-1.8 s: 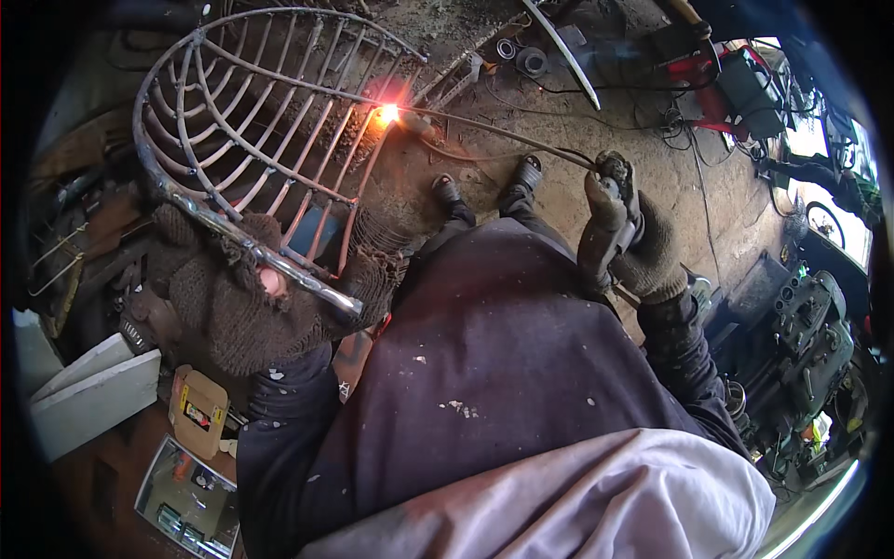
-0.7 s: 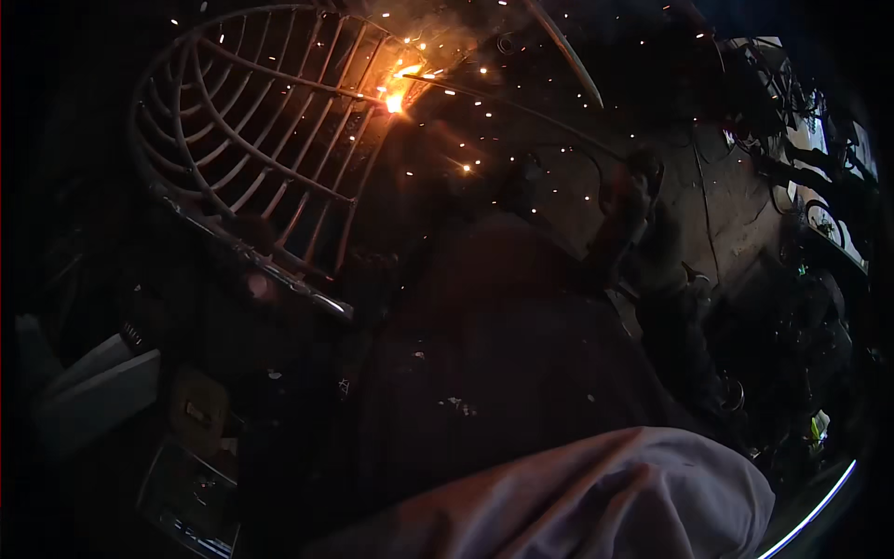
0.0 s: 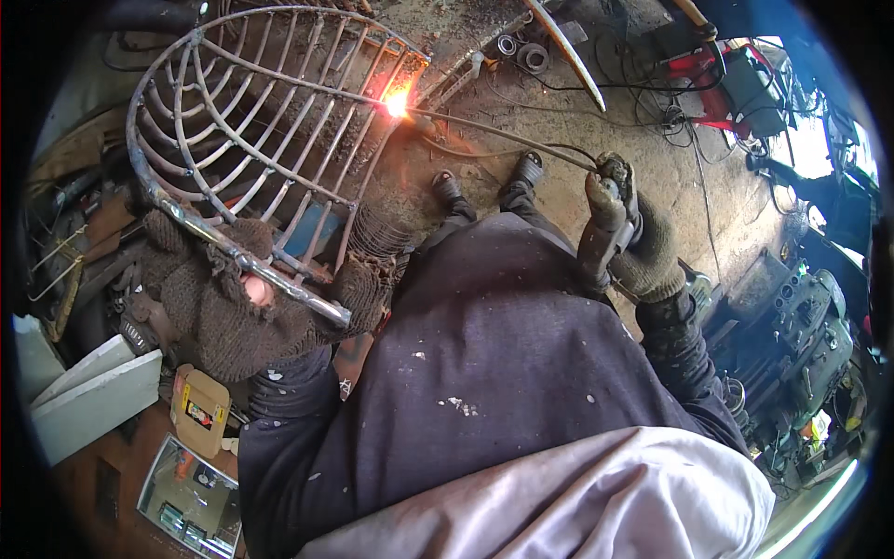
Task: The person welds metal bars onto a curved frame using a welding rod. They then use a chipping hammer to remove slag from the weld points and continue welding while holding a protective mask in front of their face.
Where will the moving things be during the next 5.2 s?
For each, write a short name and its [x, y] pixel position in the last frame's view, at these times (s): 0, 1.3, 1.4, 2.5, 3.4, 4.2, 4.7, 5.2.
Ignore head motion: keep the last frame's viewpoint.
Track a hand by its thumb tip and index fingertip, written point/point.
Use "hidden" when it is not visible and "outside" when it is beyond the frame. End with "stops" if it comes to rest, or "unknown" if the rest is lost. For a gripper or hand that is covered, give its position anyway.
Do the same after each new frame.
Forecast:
curved metal bar frame: [263, 147] [258, 153] [256, 154] [307, 101] [312, 96] [314, 93] [322, 90] [311, 92]
electrode holder with welding rod: [609, 215] [625, 203] [623, 200] [612, 208] [603, 213] stops
left hand: [271, 249]/[202, 209] [295, 265]/[207, 211] [293, 267]/[203, 213] [348, 200]/[223, 90] [394, 246]/[334, 131] [371, 235]/[310, 139] [378, 223]/[336, 99] [378, 223]/[315, 107]
right hand: [591, 246]/[603, 198] [599, 235]/[612, 187] [599, 235]/[613, 187] [598, 232]/[611, 191] [595, 232]/[606, 192] [597, 234]/[608, 190] [590, 232]/[612, 190] [599, 229]/[608, 186]

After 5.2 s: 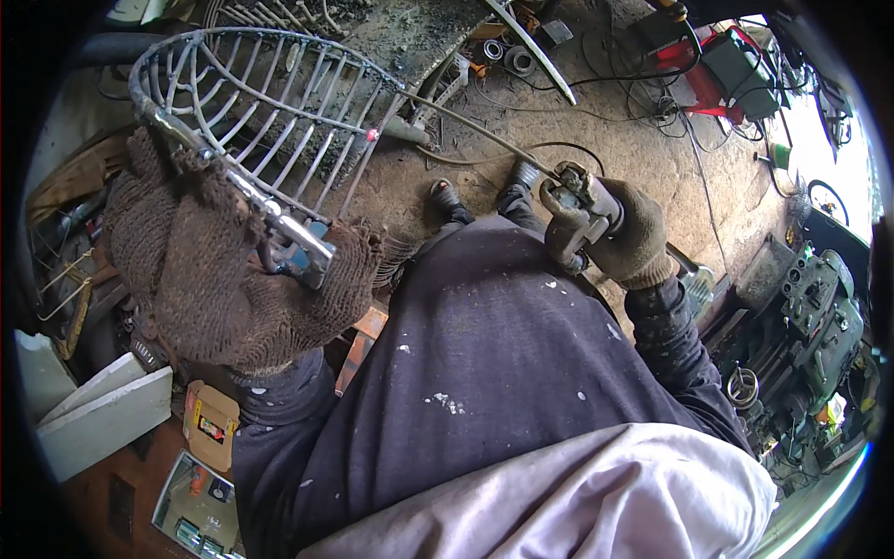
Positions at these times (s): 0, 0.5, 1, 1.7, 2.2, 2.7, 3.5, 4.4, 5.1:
curved metal bar frame: [260, 122] [268, 110] [269, 113] [274, 101] [270, 103] [263, 106] stops
left hand: [333, 228]/[256, 136] [305, 199]/[221, 143] [313, 181]/[212, 115] [319, 154]/[216, 76] [311, 153]/[198, 78] [301, 167]/[181, 99] [278, 168]/[202, 106] [295, 164]/[186, 99] [301, 181]/[194, 115]

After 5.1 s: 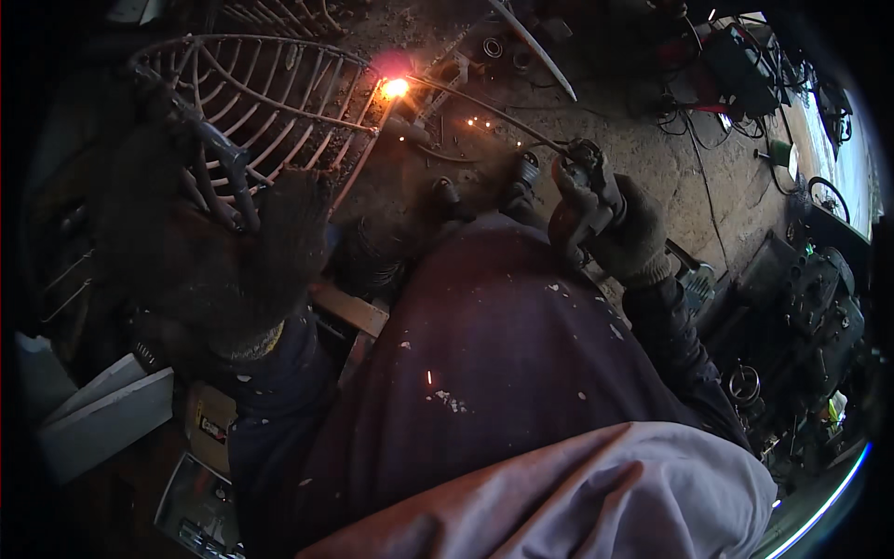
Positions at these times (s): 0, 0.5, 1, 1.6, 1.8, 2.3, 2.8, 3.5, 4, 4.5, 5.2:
curved metal bar frame: [258, 112] [260, 112] [266, 109] [262, 116] [263, 115] [265, 126] [250, 139] [247, 133] [251, 123] [255, 109] [262, 92]
electrode holder with welding rod: [585, 196] [578, 191] [572, 189] [602, 177] [621, 171] [667, 168] [727, 156] [704, 157] [707, 158] hidden hidden
left hand: [297, 180]/[190, 117] [309, 176]/[205, 112] [305, 168]/[198, 107] [300, 167]/[176, 112] [300, 165]/[186, 109] [287, 147]/[161, 83] [190, 160]/[134, 137] [244, 187]/[173, 136] [229, 191]/[168, 126] [221, 187]/[168, 128] [182, 193]/[152, 142]
right hand: [579, 216]/[590, 176] [573, 221]/[584, 174] [574, 222]/[580, 175] [587, 210]/[600, 172] [602, 201]/[618, 167] [635, 189]/[651, 151] [702, 163]/[709, 139] [671, 170]/[678, 156] [676, 177]/[689, 153] unknown

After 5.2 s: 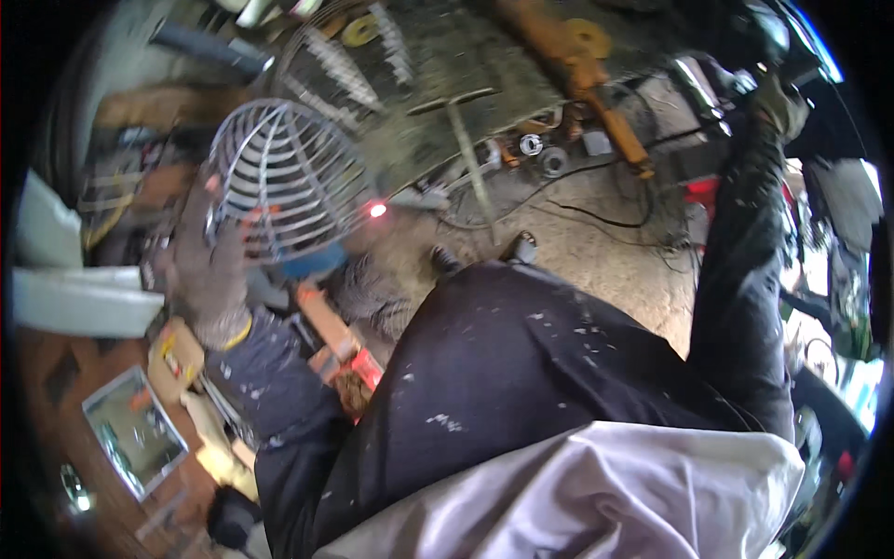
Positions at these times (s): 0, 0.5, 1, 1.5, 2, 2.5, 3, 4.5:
curved metal bar frame: [286, 179] [275, 191] [253, 206] [236, 193] [282, 162] [309, 151] [311, 153] [270, 164]
electrode holder with welding rod: [775, 84] [750, 80] [711, 120] hidden hidden hidden hidden hidden
metal chipping hammer: [467, 151] [467, 151] [467, 151] [465, 148] [472, 143] [470, 140] [466, 140] [370, 240]
left hand: [223, 227]/[213, 186] [228, 222]/[212, 177] [225, 226]/[200, 187] [189, 171]/[182, 148] [229, 132]/[247, 100] [276, 103]/[308, 70] [277, 95]/[285, 51] [250, 117]/[261, 88]
right hand: [760, 61]/[773, 74] [747, 56]/[764, 75] [698, 128]/[724, 113] [476, 196]/[518, 181] [471, 183]/[495, 183] [471, 182]/[489, 181] [471, 181]/[485, 170] [382, 273]/[396, 249]

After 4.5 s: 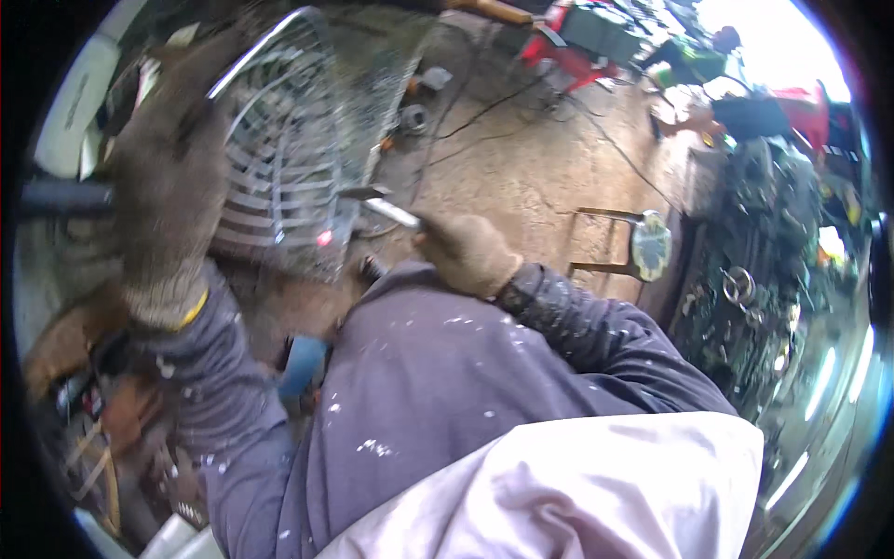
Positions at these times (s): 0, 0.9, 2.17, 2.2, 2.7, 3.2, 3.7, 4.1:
curved metal bar frame: [277, 140] [305, 116] [285, 152] stops
metal chipping hammer: [394, 211] [444, 166] [383, 194] [384, 193] [387, 197] [391, 197] [412, 146] [380, 170]
left hand: [231, 93]/[247, 42] [224, 98]/[220, 64] [223, 103]/[217, 68] [224, 102]/[219, 65] [231, 94]/[233, 62] [226, 91]/[236, 48] [232, 80]/[246, 37] [235, 82]/[253, 32]
right hand: [419, 242]/[413, 215] [453, 209]/[447, 182] [434, 218]/[416, 183] [431, 218]/[413, 185] [440, 221]/[422, 182] [435, 226]/[417, 191] [450, 183]/[442, 159] [432, 201]/[418, 166]

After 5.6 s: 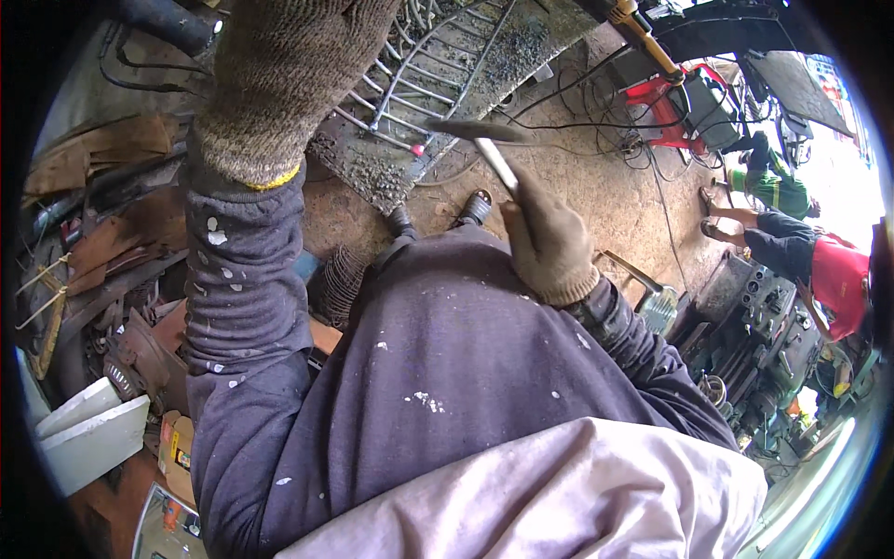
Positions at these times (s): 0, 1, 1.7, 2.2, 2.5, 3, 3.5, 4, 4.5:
curved metal bar frame: [419, 70] [427, 60] [428, 57] [432, 57] [430, 54] [433, 49] [448, 45] [460, 42] [457, 39]
metal chipping hammer: [494, 158] [512, 137] [527, 111] [513, 114] [538, 99] [529, 92] [548, 73] [531, 79] [528, 71]
right hand: [503, 208]/[507, 162] [524, 195]/[528, 149] [527, 170]/[537, 126] [523, 169]/[534, 124] [534, 156]/[549, 111] [533, 150]/[545, 106] [546, 129]/[565, 84] [537, 135]/[551, 93] [542, 129]/[551, 89]

